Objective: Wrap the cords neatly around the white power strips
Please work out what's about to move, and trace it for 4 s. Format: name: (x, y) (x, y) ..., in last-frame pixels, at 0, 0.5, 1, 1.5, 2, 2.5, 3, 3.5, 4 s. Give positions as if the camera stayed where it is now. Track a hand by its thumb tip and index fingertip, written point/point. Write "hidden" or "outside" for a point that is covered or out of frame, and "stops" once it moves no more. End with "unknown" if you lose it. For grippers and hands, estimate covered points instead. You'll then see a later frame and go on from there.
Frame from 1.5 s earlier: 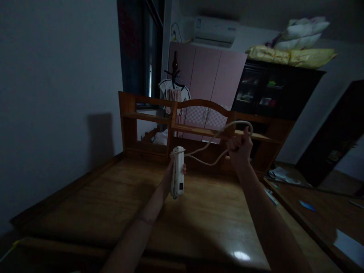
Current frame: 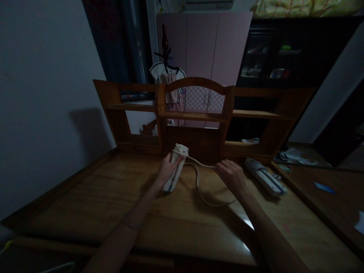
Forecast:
white power strip with cord: (176, 167) (182, 171) (186, 176) (192, 180) (196, 185) (196, 178) (193, 175) (183, 168) (175, 164)
left hand: (184, 157)/(179, 155) (193, 171)/(188, 155) (196, 183)/(198, 163) (203, 188)/(201, 177) (205, 196)/(205, 184) (205, 188)/(198, 168) (202, 181)/(196, 161) (193, 169)/(184, 154) (185, 163)/(175, 150)
right hand: (215, 168)/(218, 171) (207, 178)/(203, 171) (209, 174)/(207, 166) (210, 173)/(211, 158) (213, 172)/(214, 170) (210, 171)/(210, 176) (205, 172)/(207, 179) (203, 177)/(200, 178) (207, 179)/(205, 175)

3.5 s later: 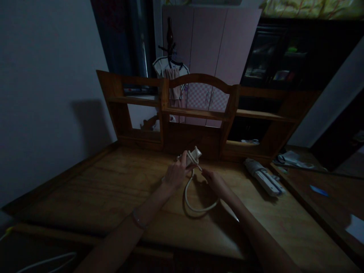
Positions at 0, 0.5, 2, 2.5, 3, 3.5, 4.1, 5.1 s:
white power strip with cord: (184, 165) (176, 160) (182, 165) (174, 158) (177, 163) (193, 177) (199, 180) (180, 162)
left hand: (195, 166)/(186, 151) (187, 160)/(177, 147) (189, 155)/(184, 151) (186, 155)/(172, 146) (188, 168)/(181, 151) (204, 187)/(198, 173) (204, 188)/(203, 172) unknown
right hand: (204, 174)/(200, 176) (207, 176)/(206, 172) (208, 169)/(208, 172) (217, 168)/(213, 166) (212, 175)/(207, 168) (215, 171)/(212, 161) (214, 168)/(209, 161) (209, 172)/(205, 164)

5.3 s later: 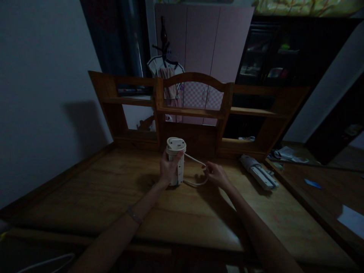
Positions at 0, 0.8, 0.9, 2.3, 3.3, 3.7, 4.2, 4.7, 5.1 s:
white power strip with cord: (176, 162) (176, 164) (176, 163) (179, 165) (176, 162) (169, 159) (177, 157) (184, 163) (190, 172)
left hand: (182, 153)/(178, 149) (180, 153)/(179, 151) (180, 153)/(179, 151) (180, 153)/(185, 158) (179, 151)/(181, 152) unknown
right hand: (205, 169)/(204, 168) (211, 165)/(208, 162) (211, 166)/(210, 158) (205, 170)/(205, 155) (198, 168)/(198, 170) (202, 166)/(201, 166) (208, 165)/(206, 160) (199, 177)/(192, 172) (200, 175)/(208, 175)

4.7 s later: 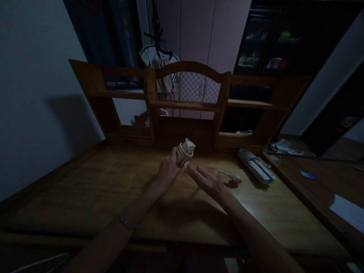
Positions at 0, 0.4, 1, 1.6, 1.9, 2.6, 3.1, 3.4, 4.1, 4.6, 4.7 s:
white power strip with cord: (179, 159) (185, 168) (197, 176) (200, 181) (188, 164) (175, 161) (178, 163) (181, 163) stops
left hand: (185, 162)/(181, 150) (191, 171)/(196, 163) (198, 177)/(202, 174) (199, 185)/(202, 167) (194, 169)/(191, 154) (182, 154)/(182, 156) (184, 156)/(185, 159) (188, 157)/(187, 156) (190, 161)/(189, 156) stops
right hand: (194, 174)/(187, 168) (195, 171)/(204, 171) (205, 160)/(214, 167) (200, 160)/(203, 171) (202, 158)/(205, 170) (193, 167)/(197, 169) (197, 164)/(202, 168) (194, 164)/(197, 161) (196, 163)/(203, 152) (195, 164)/(200, 146) (195, 164)/(200, 146)

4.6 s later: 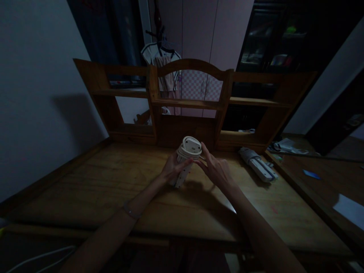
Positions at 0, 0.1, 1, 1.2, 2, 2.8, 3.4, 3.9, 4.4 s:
white power strip with cord: (185, 162) (185, 162) (191, 162) (192, 163) (194, 155) (190, 156) (190, 157) (178, 152) (175, 147)
left hand: (192, 159)/(191, 154) (191, 160)/(190, 153) (197, 172)/(196, 162) (198, 173)/(196, 164) (196, 168)/(192, 148) (195, 167)/(189, 146) (194, 167)/(187, 145) (185, 157)/(173, 140) (183, 153)/(167, 138)
right hand: (197, 162)/(202, 144) (197, 161)/(202, 144) (206, 155)/(207, 148) (209, 154)/(209, 147) (203, 158)/(208, 155) (202, 159)/(207, 156) (201, 158)/(207, 159) (201, 164)/(199, 161) (205, 164)/(204, 159)

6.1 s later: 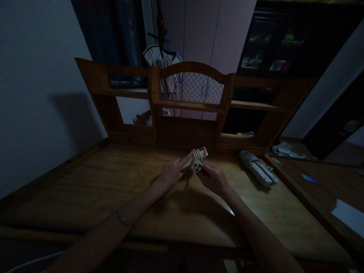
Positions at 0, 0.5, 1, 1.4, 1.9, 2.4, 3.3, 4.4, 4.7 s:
white power strip with cord: (188, 162) (190, 164) (185, 161) (185, 161) (193, 174) (199, 181) (199, 181) (199, 179) (191, 164)
right hand: (199, 170)/(199, 174) (212, 156)/(216, 164) (203, 169)/(202, 169) (197, 177)/(194, 176) (204, 163)/(208, 169) (202, 168)/(205, 171) (204, 166)/(204, 171) (206, 162)/(201, 168) (215, 151)/(211, 143)

